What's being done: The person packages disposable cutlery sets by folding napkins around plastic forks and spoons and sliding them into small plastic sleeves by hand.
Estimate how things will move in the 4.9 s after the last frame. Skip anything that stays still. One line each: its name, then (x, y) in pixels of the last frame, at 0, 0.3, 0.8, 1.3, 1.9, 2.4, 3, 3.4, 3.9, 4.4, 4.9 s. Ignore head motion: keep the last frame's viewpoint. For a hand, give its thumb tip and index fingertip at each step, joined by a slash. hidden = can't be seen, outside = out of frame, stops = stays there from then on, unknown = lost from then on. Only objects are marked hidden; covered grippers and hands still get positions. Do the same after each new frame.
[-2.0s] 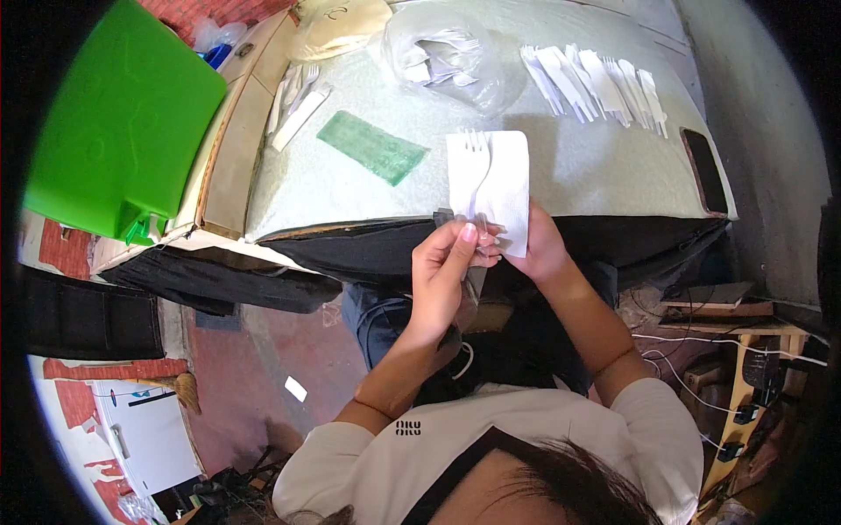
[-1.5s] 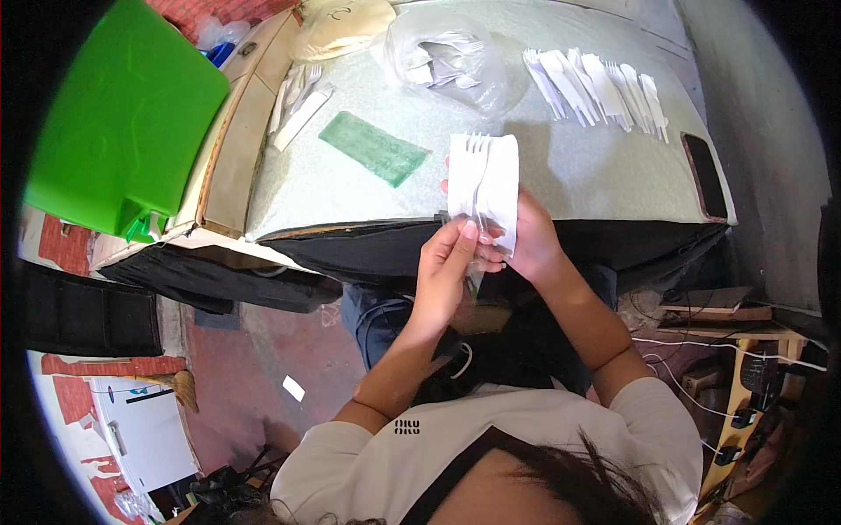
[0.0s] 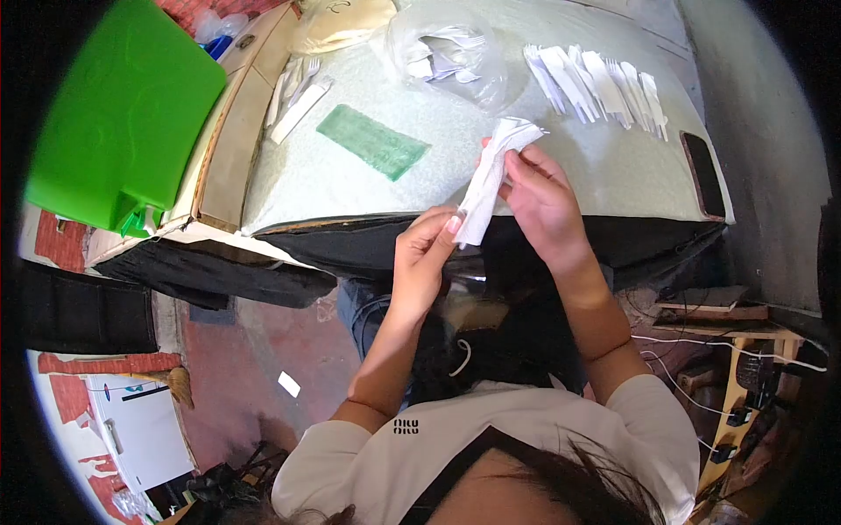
white paper napkin: (490, 180) (485, 181) (408, 215) (367, 266) (354, 257) (374, 254) (368, 265) (381, 265) (406, 238) (483, 196) (510, 197)
white plastic fork: (490, 181) (486, 182) (407, 222) (367, 279) (355, 270) (373, 268) (368, 278) (380, 278) (405, 252) (482, 211) (510, 209)
white plastic spoon: hidden hidden hidden hidden hidden hidden hidden hidden (469, 126) (544, 214) (527, 206)
clear plastic sleeve: (455, 247) (371, 225) (401, 248) (354, 287) (342, 278) (359, 276) (353, 286) (365, 287) (387, 263) (461, 227) (482, 225)
clear plastic bag of cutlery: (449, 58) (449, 58) (449, 58) (445, 55) (459, 49) (449, 55) (454, 59) (451, 71) (460, 76) stops
left hand: (454, 221)/(472, 223) (345, 218)/(365, 223) (399, 234)/(421, 235) (357, 289)/(375, 287) (345, 277)/(361, 277) (362, 276)/(381, 278) (357, 285)/(375, 286) (367, 284)/(388, 286) (389, 260)/(410, 260) (460, 215)/(486, 222) (498, 218)/(516, 227)
right hand: (516, 153)/(489, 137) (495, 165)/(487, 155) (420, 201)/(411, 190) (436, 26)/(442, 28) (449, 40)/(451, 34) (455, 46)/(460, 37) (440, 45)/(441, 42) (476, 71)/(465, 61) (530, 164)/(507, 151) (542, 251)/(528, 234) (530, 223)/(511, 217)

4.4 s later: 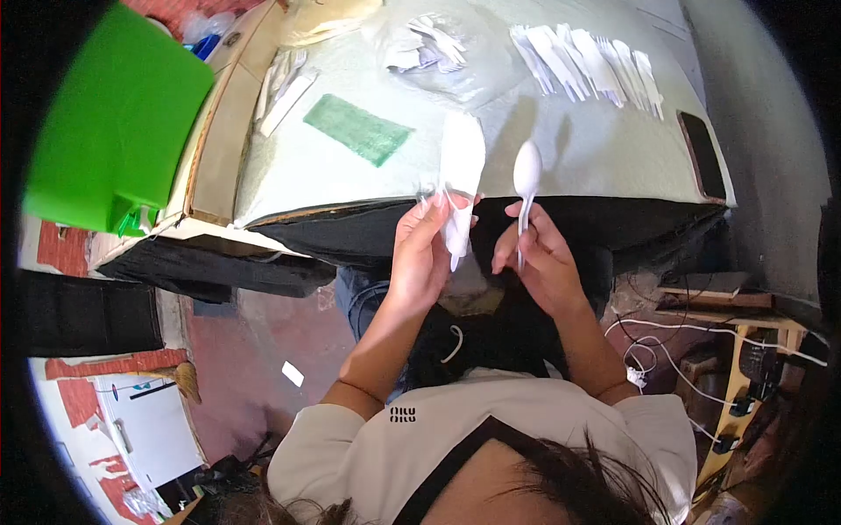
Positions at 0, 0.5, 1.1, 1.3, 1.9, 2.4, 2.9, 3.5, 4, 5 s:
white paper napkin: (460, 177) (491, 178) (478, 176) (483, 180) (484, 181) (481, 186) (504, 193) (510, 202) (521, 205) (615, 167)
white plastic fork: (459, 193) (491, 190) (475, 192) (479, 193) (479, 197) (480, 205) (505, 197) (510, 203) (518, 209) (607, 171)
white plastic spoon: (527, 194) (511, 187) (501, 185) (504, 186) (501, 185) (493, 193) (524, 201) (512, 208) (518, 209) (606, 166)
clear plastic sleeve: (438, 210) (462, 207) (481, 252) (480, 260) (478, 266) (480, 262) (482, 271) (478, 272) (474, 269) (473, 261)
left hand: (436, 198)/(464, 203) (478, 200)/(499, 209) (477, 213)/(484, 215) (478, 216)/(485, 215) (476, 216)/(493, 219) (473, 212)/(492, 225) (491, 233)/(500, 243) (487, 239)/(497, 245) (475, 238)/(492, 254) (480, 244)/(483, 231)
right hand: (525, 233)/(511, 216) (514, 204)/(495, 198) (486, 225)/(466, 219) (491, 225)/(469, 220) (482, 248)/(464, 222) (499, 240)/(483, 226) (509, 202)/(487, 195) (508, 200)/(490, 193) (546, 182)/(522, 162) (607, 158)/(594, 153)

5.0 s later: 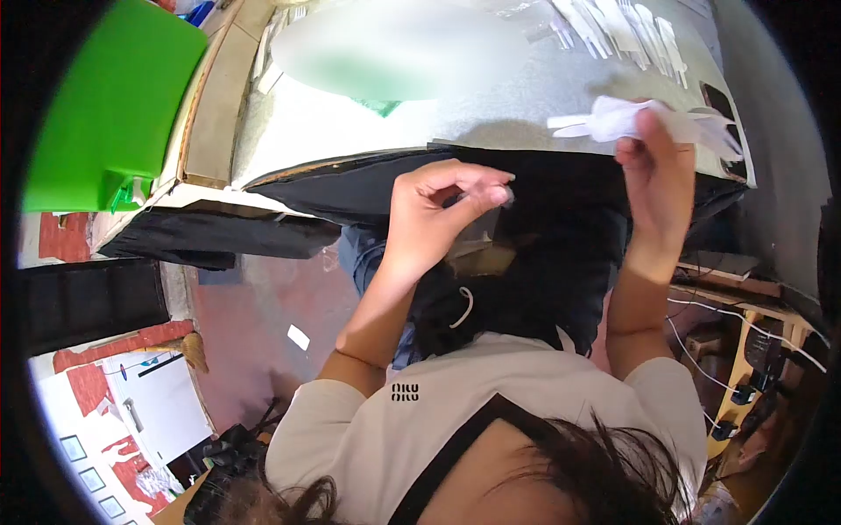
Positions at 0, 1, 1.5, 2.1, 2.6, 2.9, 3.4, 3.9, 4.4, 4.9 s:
white paper napkin: (650, 123) (644, 141) (627, 133) (615, 122) (599, 118) (606, 115) (614, 144) (580, 131) (598, 147) (608, 147)
white plastic fork: (641, 126) (634, 149) (620, 142) (607, 133) (590, 130) (596, 128) (606, 152) (575, 140) (591, 155) (601, 154)
white plastic spoon: (640, 121) (632, 140) (619, 133) (605, 120) (590, 117) (597, 117) (605, 141) (577, 126) (594, 141) (604, 141)
clear plastic sleeve: (490, 217) (487, 201) (488, 202) (493, 201) (499, 205) (495, 216) (464, 240) (489, 232) (478, 236) (463, 266)
left hand: (498, 197)/(502, 183) (490, 199)/(484, 165) (487, 200)/(484, 167) (490, 198)/(489, 165) (488, 198)/(488, 173) (491, 206)/(493, 182) (494, 205)/(487, 177) (498, 211)/(496, 183) (500, 207)/(495, 178) (504, 204)/(501, 181)
right hand: (642, 112)/(627, 105) (613, 139)/(598, 133) (598, 128)/(584, 124) (588, 119)/(574, 122) (572, 118)/(559, 126) (582, 110)/(566, 117) (578, 138)/(570, 133) (552, 138)/(532, 125) (560, 151)/(535, 135) (564, 161)/(541, 140)

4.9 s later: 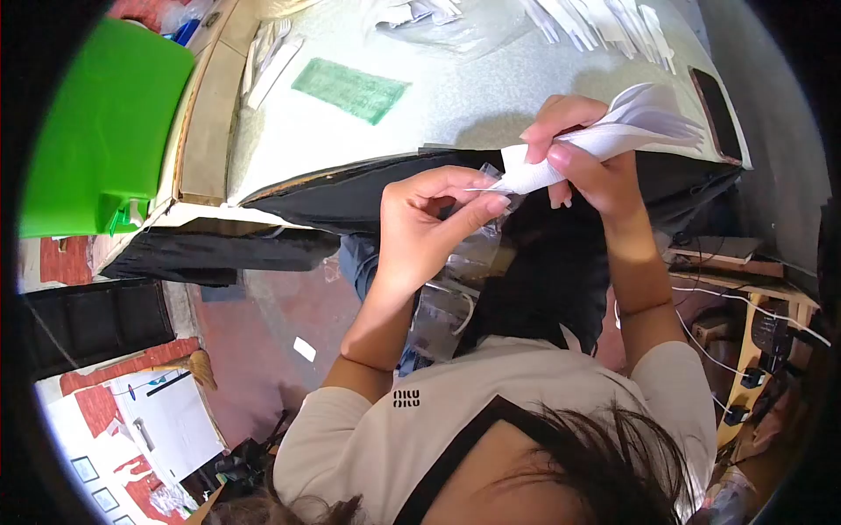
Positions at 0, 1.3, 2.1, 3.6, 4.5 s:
white paper napkin: (598, 139) (553, 116) (521, 139) (483, 227) (543, 196)
white plastic fork: (591, 147) (551, 125) (521, 141) (483, 231) (541, 200)
white plastic spoon: (593, 134) (548, 112) (517, 135) (483, 228) (541, 200)
clear plastic sleeve: (460, 269) (479, 224) (489, 223) (483, 231) (560, 165)
left hand: (497, 204)/(493, 181) (507, 199)/(500, 176) (505, 191)/(504, 173) (506, 200)/(477, 132) (526, 234)/(538, 201)
right hand: (554, 157)/(529, 138) (519, 166)/(518, 139) (553, 117)/(550, 77) (522, 190)/(526, 172) (624, 94)/(626, 87)

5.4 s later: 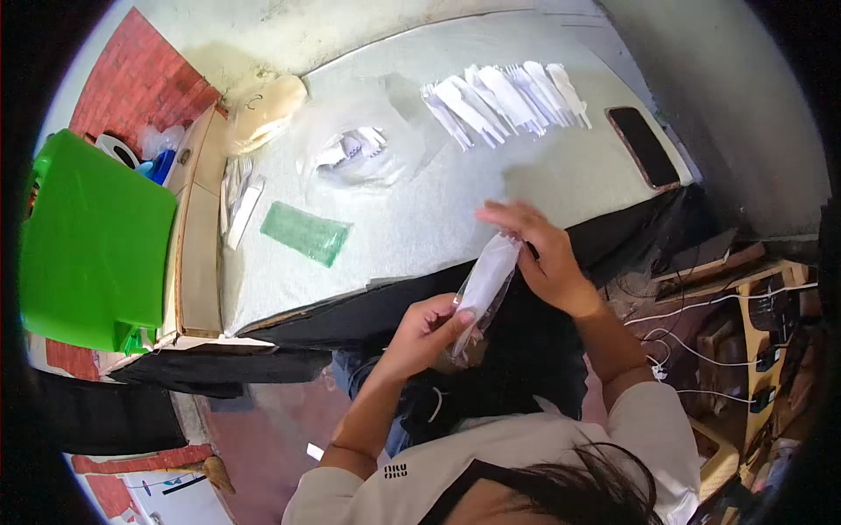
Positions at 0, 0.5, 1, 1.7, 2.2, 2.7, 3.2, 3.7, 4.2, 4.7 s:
white paper napkin: (486, 282) (455, 232) hidden hidden hidden hidden hidden hidden hidden hidden
white plastic fork: (482, 291) (454, 242) hidden hidden hidden hidden hidden hidden hidden hidden
white plastic spoon: (482, 291) (454, 242) hidden hidden hidden hidden hidden hidden hidden hidden
clear plastic sleeve: (485, 289) (455, 236) hidden hidden hidden hidden hidden hidden hidden hidden
clear plastic sleeve: hidden hidden hidden hidden hidden (357, 172) (416, 293) (389, 265) (365, 256) (381, 264)
clear plastic bag of cutlery: (361, 144) (361, 144) (361, 144) (329, 126) (338, 148) (333, 145) (339, 173) stops
left hand: (470, 315)/(478, 320) (439, 286)/(442, 268) (379, 345)/(387, 335) (275, 168)/(265, 140) (279, 183)/(270, 142) (293, 180)/(282, 141) (394, 276)/(378, 237) (335, 274)/(324, 240) (297, 292)/(273, 268) (312, 305)/(291, 283)
right hand: (519, 244)/(487, 218) (454, 217)/(441, 202) (458, 76)/(461, 60) (323, 110)/(323, 90) (343, 128)/(342, 117) (345, 158)/(357, 150) (385, 264)/(404, 259) (451, 268)/(451, 258) (446, 217)/(442, 212) (453, 211)/(454, 209)

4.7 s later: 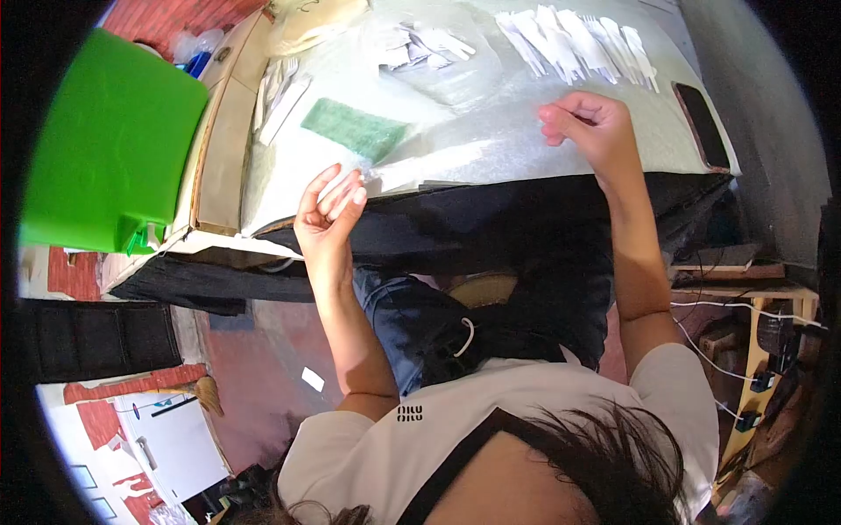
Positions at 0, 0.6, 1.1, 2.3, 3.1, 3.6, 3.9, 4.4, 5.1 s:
clear plastic sleeve: (453, 155) (495, 157) (453, 213) (335, 285) (353, 273) (350, 273) (352, 286) (338, 284) (353, 282)
clear plastic bag of cutlery: (431, 50) (431, 50) (431, 50) (408, 48) (425, 43) (400, 46) (407, 46) (408, 46) (416, 53)
left hand: (360, 194)/(339, 168) (397, 183)/(394, 180) (343, 159)/(353, 151) (304, 256)/(312, 252) (310, 251)/(317, 248) (312, 252)/(320, 247) stops
right hand: (544, 114)/(542, 115) (600, 108)/(602, 113) (550, 249)/(553, 239) (405, 28)/(400, 27) (398, 30)/(405, 27) (372, 41)/(371, 36) (380, 37)/(380, 32) (370, 39)/(371, 32) (371, 55)/(379, 44)

